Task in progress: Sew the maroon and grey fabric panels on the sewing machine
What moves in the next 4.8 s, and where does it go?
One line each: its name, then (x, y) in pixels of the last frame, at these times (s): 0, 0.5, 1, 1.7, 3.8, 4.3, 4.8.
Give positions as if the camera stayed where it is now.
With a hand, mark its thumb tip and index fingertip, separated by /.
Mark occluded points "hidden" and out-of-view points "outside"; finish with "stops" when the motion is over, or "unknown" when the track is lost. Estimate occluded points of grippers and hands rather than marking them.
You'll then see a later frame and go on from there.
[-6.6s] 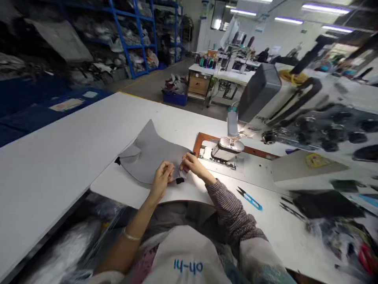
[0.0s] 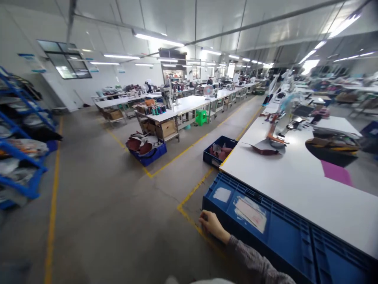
blue thread snips: hidden (194, 174) (193, 144) hidden (214, 110) (193, 94) (202, 99)
grey fabric panel: (264, 148) (264, 148) (264, 148) hidden (215, 115) (194, 102) (196, 102)
chain of maroon fabric panels: (221, 151) (221, 151) (221, 151) (221, 151) hidden hidden (209, 92)
right hand: (200, 218)/(200, 220) (192, 176)/(191, 179) (192, 146)/(191, 147) unknown

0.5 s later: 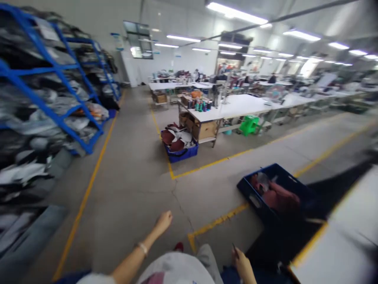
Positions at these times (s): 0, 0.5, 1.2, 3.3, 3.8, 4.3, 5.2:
blue thread snips: (234, 249) (243, 183) hidden (291, 133) (258, 99) (264, 106) (271, 82)
grey fabric panel: outside outside hidden (287, 139) (255, 110) (253, 107) (253, 107)
chain of maroon fabric panels: (276, 195) (276, 195) (276, 195) hidden hidden (283, 100) (281, 104)
maroon and grey fabric panel: hidden hidden hidden hidden hidden (278, 100) (268, 89)
left hand: (174, 219)/(175, 221) (208, 196)/(209, 199) (266, 184)/(264, 183) unknown
right hand: (231, 255)/(228, 254) (241, 185)/(239, 186) unknown

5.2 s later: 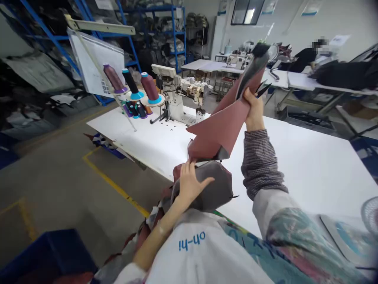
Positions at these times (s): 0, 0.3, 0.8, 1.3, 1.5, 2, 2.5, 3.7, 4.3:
blue thread snips: (260, 92) (239, 112) (234, 145) (229, 170) (227, 179) (224, 173) (220, 169) (215, 163) (243, 133)
chain of maroon fabric panels: (155, 221) (190, 179) (184, 173) (185, 188) (186, 186) (186, 186) (184, 187) (166, 199) (160, 205)
maroon and grey fabric panel: (224, 122) (219, 130) (225, 162) (242, 155) (234, 150) stops
maroon and grey fabric panel: (207, 185) (220, 181) (204, 157) (207, 154) (207, 152) (206, 151) (206, 151) (201, 154) (215, 135)
left hand: (209, 180)/(199, 168) (216, 164)/(217, 168) (213, 143)/(213, 147) (212, 166)/(212, 166) (210, 165)/(210, 165) (208, 163)/(208, 163) (207, 164)/(208, 163) (202, 164)/(204, 163) (196, 168)/(195, 162)
right hand: (242, 88)/(238, 89) (228, 113)/(229, 116) (230, 152)/(229, 149) (235, 147)/(233, 151) (228, 168)/(222, 175) (221, 165)/(219, 172) (217, 163)/(216, 169) (209, 159)/(211, 166) (230, 133)/(231, 134)

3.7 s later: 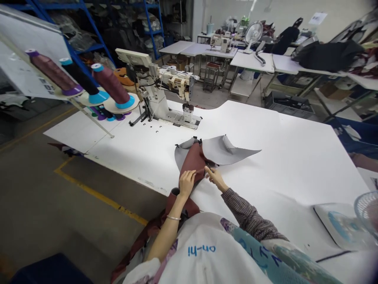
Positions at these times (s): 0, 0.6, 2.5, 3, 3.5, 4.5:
blue thread snips: (210, 170) (241, 136) (188, 173) (167, 136) (249, 160) (209, 186)
chain of maroon fabric panels: (157, 225) (149, 237) (146, 243) (110, 267) (141, 230) (141, 233)
maroon and grey fabric panel: (193, 164) (208, 140) (197, 166) stops
maroon and grey fabric panel: hidden (190, 193) (186, 203) (141, 168) (218, 178) (218, 178)
maroon and grey fabric panel: hidden hidden hidden (146, 208) (195, 202) (192, 203)
left hand: (195, 172)/(197, 170) (189, 179)/(187, 172) (185, 192)/(186, 185) (151, 207)/(139, 195) (183, 189)/(188, 179) (182, 197)/(185, 185)
right hand: (203, 166)/(205, 172) (227, 136)/(226, 136) (181, 183)/(189, 178) (154, 152)/(163, 143) (239, 161)/(244, 163) (201, 182)/(206, 188)

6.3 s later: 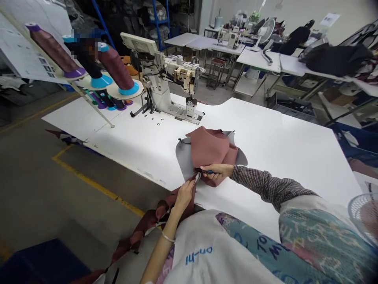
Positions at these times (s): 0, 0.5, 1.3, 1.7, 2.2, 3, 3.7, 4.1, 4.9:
blue thread snips: (207, 172) (207, 171) (179, 142) (249, 144) (222, 175) (155, 178) (195, 181) (210, 182) (194, 186)
chain of maroon fabric panels: (157, 215) (155, 217) (121, 244) (153, 198) (169, 211) (144, 239) (153, 213) (149, 234) (130, 247)
maroon and grey fabric panel: (186, 201) (184, 201) (144, 161) (235, 148) (235, 148) (235, 148) hidden hidden hidden
maroon and grey fabric panel: hidden hidden (168, 199) (197, 192) (197, 200) (171, 212) (216, 149) (208, 151) (208, 151)
maroon and grey fabric panel: hidden hidden hidden hidden hidden hidden (179, 169) (172, 175) (160, 189)
left hand: (191, 185)/(195, 180) (190, 186)/(194, 180) (165, 189)/(160, 180) (198, 170)/(203, 165) (195, 183)/(200, 178) (153, 202)/(146, 197) (191, 178)/(197, 172) (187, 185)/(192, 178) (173, 198)/(176, 189)
right hand: (200, 167)/(206, 175) (197, 169)/(204, 173) (173, 151)/(180, 147) (245, 145)/(247, 146) (212, 171)/(222, 178) (148, 201)/(160, 184) (234, 158)/(239, 163) (204, 177)/(211, 185) (188, 180)/(193, 188)

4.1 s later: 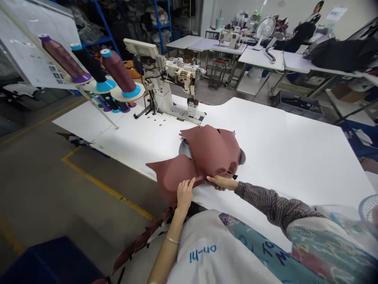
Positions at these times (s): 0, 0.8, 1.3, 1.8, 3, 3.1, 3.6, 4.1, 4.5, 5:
blue thread snips: (211, 182) (195, 186) (167, 148) (263, 148) (178, 178) (172, 180) (255, 125) (230, 177) (222, 176) (222, 175)
chain of maroon fabric panels: (151, 233) (133, 245) (116, 266) (146, 211) (148, 223) (143, 229) (143, 215) (186, 204) (189, 205) (185, 207)
maroon and grey fabric panel: (174, 175) (163, 188) (161, 169) (196, 150) stops
maroon and grey fabric panel: hidden hidden (153, 205) (188, 195) (186, 200) (180, 204) (215, 126) (228, 153) stops
left hand: (188, 185)/(193, 178) (174, 198)/(177, 189) (166, 197)/(148, 194) (195, 173)/(199, 167) (178, 191)/(181, 188) (171, 197)/(173, 195) (182, 170)/(183, 165) (205, 183)/(204, 178) (206, 187)/(206, 183) (204, 189)/(205, 185)
right hand: (205, 176)/(212, 185) (189, 180)/(195, 188) (153, 162)/(168, 156) (252, 146)/(258, 152) unknown

